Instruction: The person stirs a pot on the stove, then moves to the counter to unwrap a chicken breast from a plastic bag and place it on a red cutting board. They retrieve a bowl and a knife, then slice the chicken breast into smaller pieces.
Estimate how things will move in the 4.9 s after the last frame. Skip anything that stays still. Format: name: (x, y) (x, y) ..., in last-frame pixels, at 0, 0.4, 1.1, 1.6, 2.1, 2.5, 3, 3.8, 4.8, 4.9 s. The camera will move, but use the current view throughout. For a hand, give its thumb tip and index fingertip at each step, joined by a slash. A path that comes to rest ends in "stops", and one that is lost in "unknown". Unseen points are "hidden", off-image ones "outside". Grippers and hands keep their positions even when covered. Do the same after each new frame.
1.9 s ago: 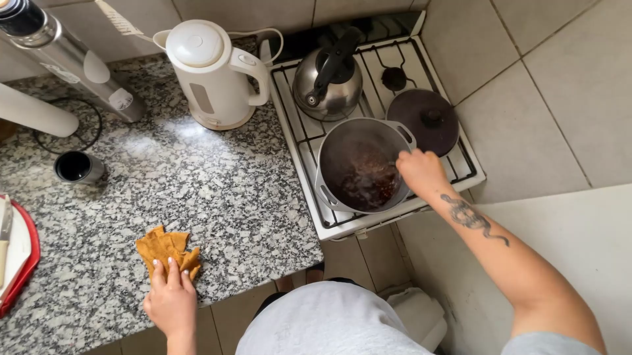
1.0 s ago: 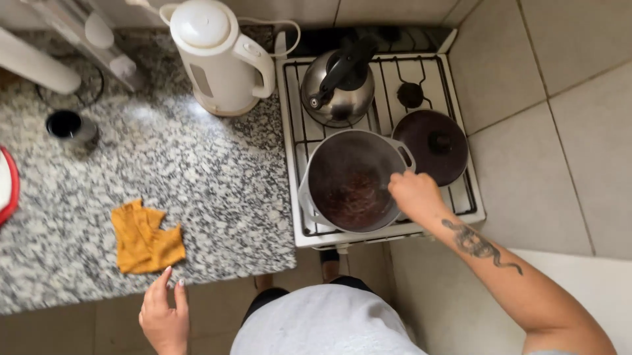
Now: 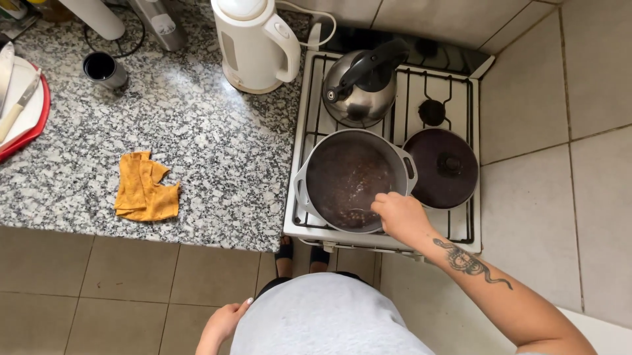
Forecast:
metal spoon: (363, 210) hidden hidden (370, 178) (347, 208) (372, 203) (387, 199) (393, 208) (341, 187) (341, 189)
left hand: (250, 298)/(247, 321) (246, 298)/(245, 320) (242, 300)/(242, 319) (241, 302)/(239, 323) (239, 301)/(236, 322) (244, 275)/(224, 300) (252, 276)/(254, 271) (368, 194)/(364, 197) unknown
right hand: (392, 213)/(384, 218) (374, 165)/(365, 166) (359, 183)/(349, 184) (389, 183)/(376, 178) (369, 202)/(359, 204) (399, 203)/(387, 203) (411, 209)/(404, 204) (411, 213)/(403, 207) (375, 189)/(362, 194) (370, 174)/(365, 178)

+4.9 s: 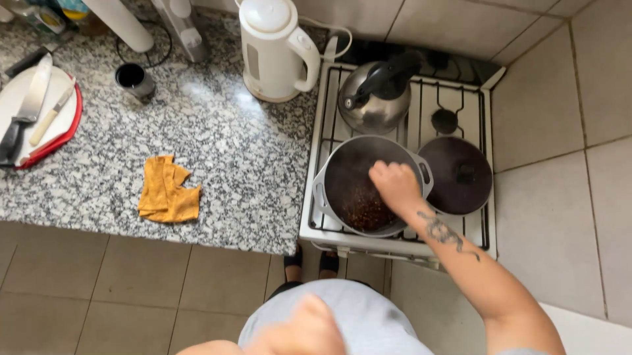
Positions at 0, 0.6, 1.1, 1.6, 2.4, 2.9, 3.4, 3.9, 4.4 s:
metal spoon: (357, 190) (357, 200) hidden hidden hidden (381, 213) (382, 161) (419, 196) (451, 196)
left hand: (356, 352)/outside (244, 287)/(239, 291) (263, 296)/(252, 319) (261, 296)/(253, 316) (261, 299)/(249, 320) (262, 299)/(249, 319) (263, 298)/(249, 320) (266, 297)/(255, 314) (310, 284)/(295, 295)
right hand: (385, 177)/(380, 181) (392, 208)/(377, 207) (415, 187)/(409, 191) (374, 179)/(367, 180) (390, 183)/(381, 181) (417, 221)/(404, 225) (405, 172)/(396, 175) (444, 226)/(426, 209) (433, 224)/(435, 219)

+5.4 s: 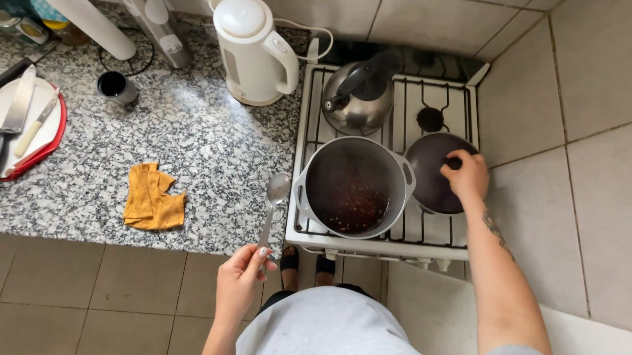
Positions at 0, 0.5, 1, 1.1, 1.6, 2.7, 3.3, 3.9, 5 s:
metal spoon: (272, 209) (278, 210) (277, 213) (276, 210) (261, 208) (239, 200) stops
dark purple pot lid: (442, 174) (410, 169) (363, 186) (365, 184) (359, 171) (359, 171) hidden hidden hidden
red cutting board: (48, 147) (48, 147) (48, 147) (48, 147) (48, 147) (48, 147) (48, 147) (41, 135) (130, 173)
white cutting board: (28, 122) (28, 122) (28, 122) (28, 122) (28, 122) (28, 122) (28, 122) (11, 119) (2, 109)
left hand: (263, 251)/(272, 255) (265, 251)/(274, 256) (259, 255)/(268, 261) (259, 256)/(268, 261) (253, 237)/(257, 238) outside outside outside outside
right hand: (445, 168)/(449, 159) (408, 170)/(406, 154) (353, 191)/(351, 178) (352, 191)/(350, 178) (354, 212)/(359, 187) outside outside/(4, 182) outside (126, 173)/(136, 166)

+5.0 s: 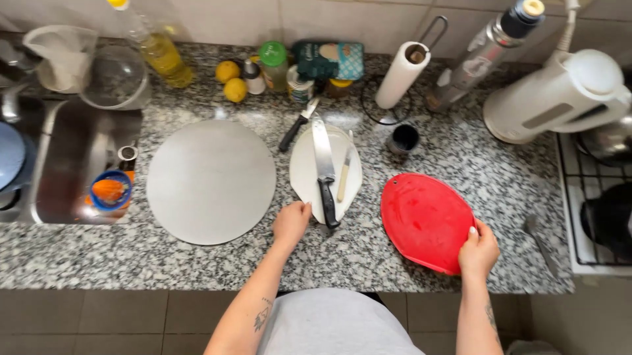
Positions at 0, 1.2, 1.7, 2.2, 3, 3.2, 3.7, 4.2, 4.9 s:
red cutting board: (430, 223) (225, 213) (198, 223) stops
white cutting board: (326, 176) hidden hidden hidden hidden hidden (266, 191) (266, 191) hidden
right hand: (475, 231)/(476, 221) (219, 206)/(216, 189) outside outside outside outside outside outside outside

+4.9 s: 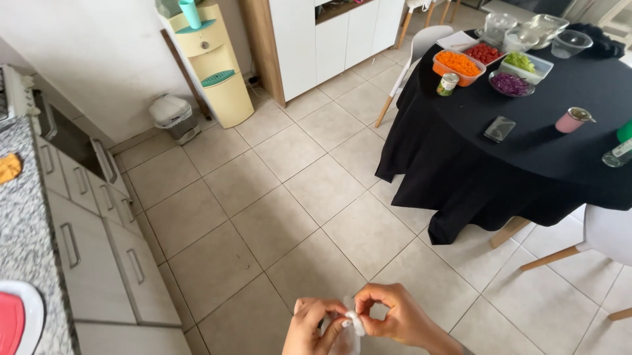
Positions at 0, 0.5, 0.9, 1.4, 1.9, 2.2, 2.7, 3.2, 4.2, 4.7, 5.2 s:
chicken breast in a plastic bag: (346, 329) (318, 200) (328, 127) (333, 58) (349, 14) outside outside outside outside outside outside
left hand: (346, 318)/(345, 312) (310, 175)/(312, 170) (318, 99)/(320, 95) (333, 26)/(334, 23) outside outside outside outside outside outside outside
right hand: (360, 317)/(360, 315) (319, 163)/(317, 163) (344, 77)/(345, 74) (339, 16)/(338, 13) outside outside outside outside outside outside outside

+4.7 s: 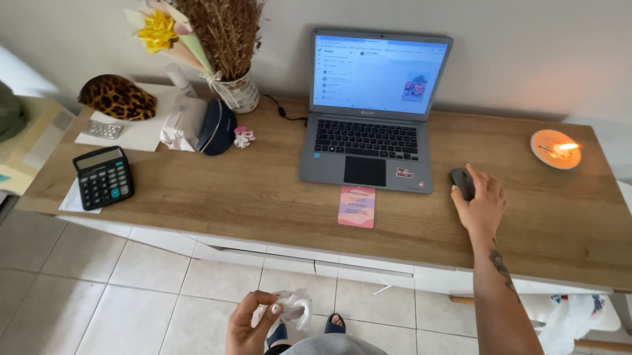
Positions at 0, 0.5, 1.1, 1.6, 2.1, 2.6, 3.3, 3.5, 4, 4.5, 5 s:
chicken breast in a plastic bag: (288, 310) (286, 311) (289, 312) (288, 313) (289, 317) (288, 319) (289, 318) (288, 323) (274, 348) (264, 347) (264, 352)
left hand: (278, 305)/(278, 306) (273, 308)/(273, 309) (274, 309)/(274, 310) (275, 311)/(274, 311) (276, 311)/(276, 311) (275, 312)/(276, 313) (276, 313)/(277, 312) (276, 319)/(276, 315) (261, 342)/(265, 345) (250, 343)/(251, 343) (251, 346)/(251, 344)
right hand: (456, 190)/(467, 168) (459, 181)/(464, 165) (461, 183)/(470, 165) (457, 180)/(467, 164) (458, 180)/(460, 166) (457, 180)/(458, 167) (454, 181)/(464, 160) (438, 196)/(445, 190) (435, 187)/(452, 173) (456, 181)/(460, 166) (460, 181)/(463, 167)

